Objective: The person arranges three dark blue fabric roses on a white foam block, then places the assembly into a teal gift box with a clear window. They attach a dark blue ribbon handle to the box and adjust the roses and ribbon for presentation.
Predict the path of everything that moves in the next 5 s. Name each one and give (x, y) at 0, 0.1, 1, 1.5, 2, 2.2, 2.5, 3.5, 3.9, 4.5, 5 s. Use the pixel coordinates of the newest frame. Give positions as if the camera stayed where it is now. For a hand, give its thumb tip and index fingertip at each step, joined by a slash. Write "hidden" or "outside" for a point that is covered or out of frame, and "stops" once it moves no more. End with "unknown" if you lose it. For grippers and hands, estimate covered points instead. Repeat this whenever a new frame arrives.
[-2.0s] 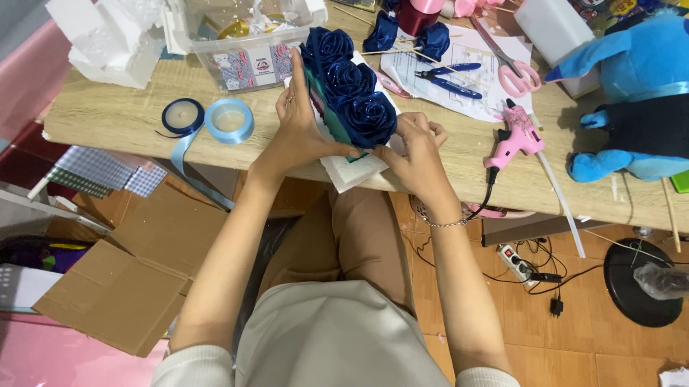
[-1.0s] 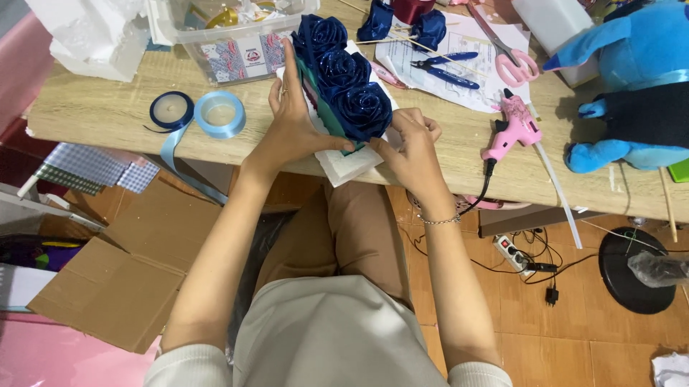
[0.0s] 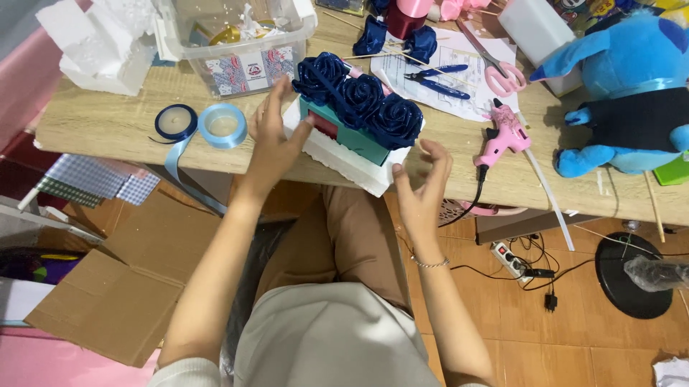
teal gift box topped with blue roses: (353, 110) (354, 108) (384, 122) (388, 124) (392, 124) (393, 123) (391, 123) (380, 101) (376, 94) (371, 95) (364, 83)
white foam block: (347, 145) (349, 143) (369, 150) (367, 141) (355, 99) (355, 93) (355, 90) (348, 77) (346, 74) (351, 78) (349, 84)
left hand: (312, 121)/(285, 76) (301, 110)/(298, 85) (323, 147)/(313, 112) (341, 155)/(326, 108) (341, 150)/(332, 111) (342, 147)/(333, 107) (337, 137)/(332, 102) (340, 146)/(329, 96) (347, 138)/(336, 91) (349, 158)/(330, 89) (347, 145)/(329, 93)
right hand: (396, 162)/(421, 141) (392, 171)/(423, 151) (418, 160)/(436, 137) (411, 167)/(418, 136) (410, 160)/(417, 126) (406, 149)/(418, 117) (413, 149)/(416, 117) (416, 107)/(406, 82) (402, 72)/(379, 64) (380, 94)/(383, 103) (371, 89)/(420, 62)

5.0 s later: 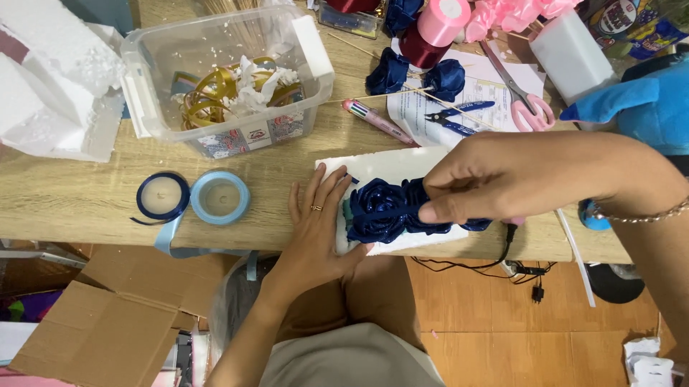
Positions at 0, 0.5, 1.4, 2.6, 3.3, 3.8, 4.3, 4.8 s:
teal gift box topped with blue roses: (411, 212) (414, 214) (418, 209) (420, 210) (420, 215) (424, 214) (419, 203) (191, 330)
white foam block: (385, 193) (387, 196) (389, 208) (390, 208) (392, 208) (394, 205) (397, 213) outside
left hand: (375, 243)/(351, 178) (376, 244)/(351, 178) (374, 245)/(348, 176) (375, 242)/(356, 198) (377, 255)/(358, 186) (340, 259)/(317, 192) (323, 238)/(323, 201) outside
right hand: (419, 218)/(489, 202) (415, 202)/(468, 218) (432, 195)/(492, 217) (434, 196)/(491, 221) (432, 205)/(481, 230) (443, 189)/(418, 177) (500, 199)/(487, 171) (265, 276)/(233, 245)

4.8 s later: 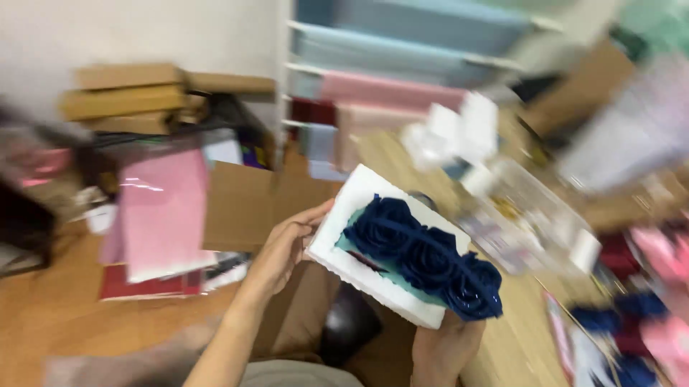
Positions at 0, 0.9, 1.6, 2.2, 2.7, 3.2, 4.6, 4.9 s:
teal gift box topped with blue roses: (418, 260) (150, 146) (162, 152) (186, 155) (151, 145) (151, 121) (227, 89) (206, 106)
white foam block: (385, 253) (128, 186) (171, 190) (194, 188) (204, 184) (213, 187) (197, 184) (185, 183)
left hand: (307, 232)/(334, 205) (53, 188)/(101, 152) (114, 167)/(160, 138) (143, 160)/(186, 140) (156, 162)/(188, 146) (166, 173)/(199, 157) (158, 179)/(191, 163) (150, 175)/(182, 155)
right hand: (479, 295)/(480, 267) (191, 165)/(196, 133) (100, 92)/(103, 93) (115, 78)/(122, 101) (123, 42)/(135, 69) outside/(138, 9) outside outside

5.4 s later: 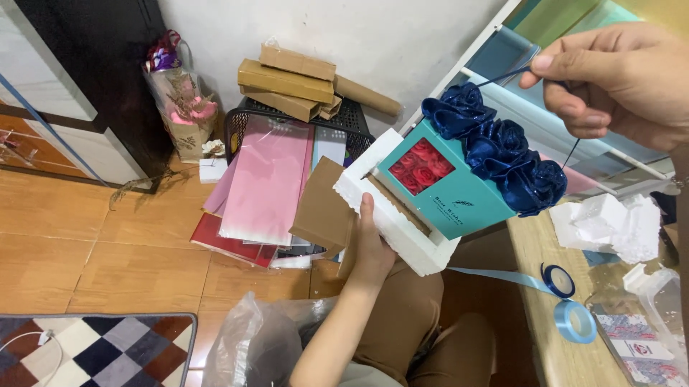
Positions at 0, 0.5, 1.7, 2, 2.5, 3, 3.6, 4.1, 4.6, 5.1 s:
teal gift box topped with blue roses: (465, 167) (450, 174) (379, 132) (364, 144) (360, 158) (369, 162) (452, 131) outside outside outside
white foam block: (396, 210) (395, 210) (341, 184) (326, 190) (323, 204) (330, 203) (388, 182) (620, 303) outside outside
left hand: (365, 192)/(385, 177) (366, 191)/(378, 173) (301, 179)/(297, 171) (287, 187)/(282, 195) (271, 210)/(288, 177) (282, 202)/(298, 186) (339, 182)/(357, 156) (531, 257)/(545, 286) outside (611, 356)/(621, 342)
right hand: (535, 63)/(524, 87) (507, 84)/(499, 107) (378, 50)/(378, 83) (361, 57)/(370, 91) (351, 72)/(372, 99) (363, 77)/(392, 100) (504, 24)/(496, 48) outside outside outside

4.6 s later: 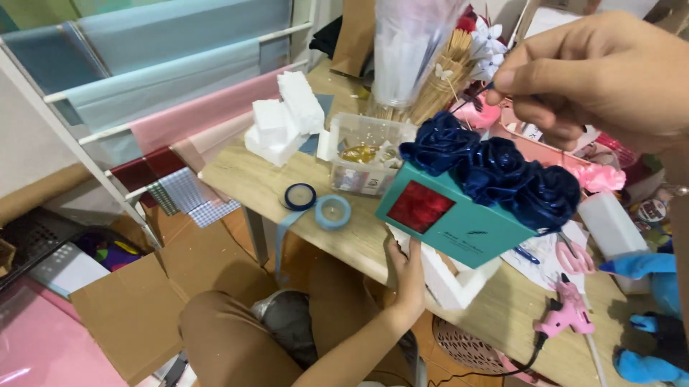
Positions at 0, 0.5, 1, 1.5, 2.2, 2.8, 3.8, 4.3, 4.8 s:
teal gift box topped with blue roses: (472, 196) (381, 193) (247, 253) (102, 335) (33, 351) (37, 352) (65, 343) (116, 340) (97, 341)
white foam block: (452, 269) outside stops
left hand: (413, 237)/(401, 229) (339, 234)/(342, 209) (190, 263)/(221, 219) (50, 372)/(102, 282) outside/(22, 307) outside/(12, 324) outside/(65, 296) (9, 381)/(87, 291) (3, 358)/(79, 283)
right hand: (496, 87)/(508, 113) (397, 96)/(402, 126) (197, 129)/(208, 142) outside/(46, 305) outside outside outside/(18, 290) outside outside

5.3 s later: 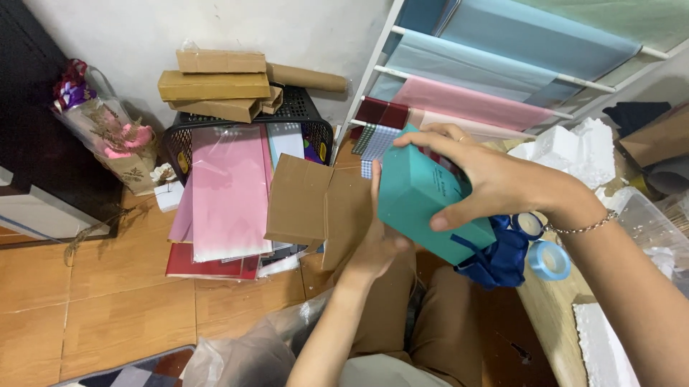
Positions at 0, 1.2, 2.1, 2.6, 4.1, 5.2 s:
teal gift box topped with blue roses: (441, 210) (425, 209) (389, 204) (398, 203) (415, 207) (422, 175)
left hand: (416, 232)/(369, 166) (349, 188)/(401, 174) (332, 201)/(381, 170) (346, 197)/(350, 163) (371, 220)/(368, 168) (319, 192)/(374, 163)
right hand: (429, 231)/(394, 146) (416, 282)/(373, 192) (381, 238)/(415, 155) (393, 226)/(392, 150) (427, 224)/(405, 150) (411, 192)/(415, 113)

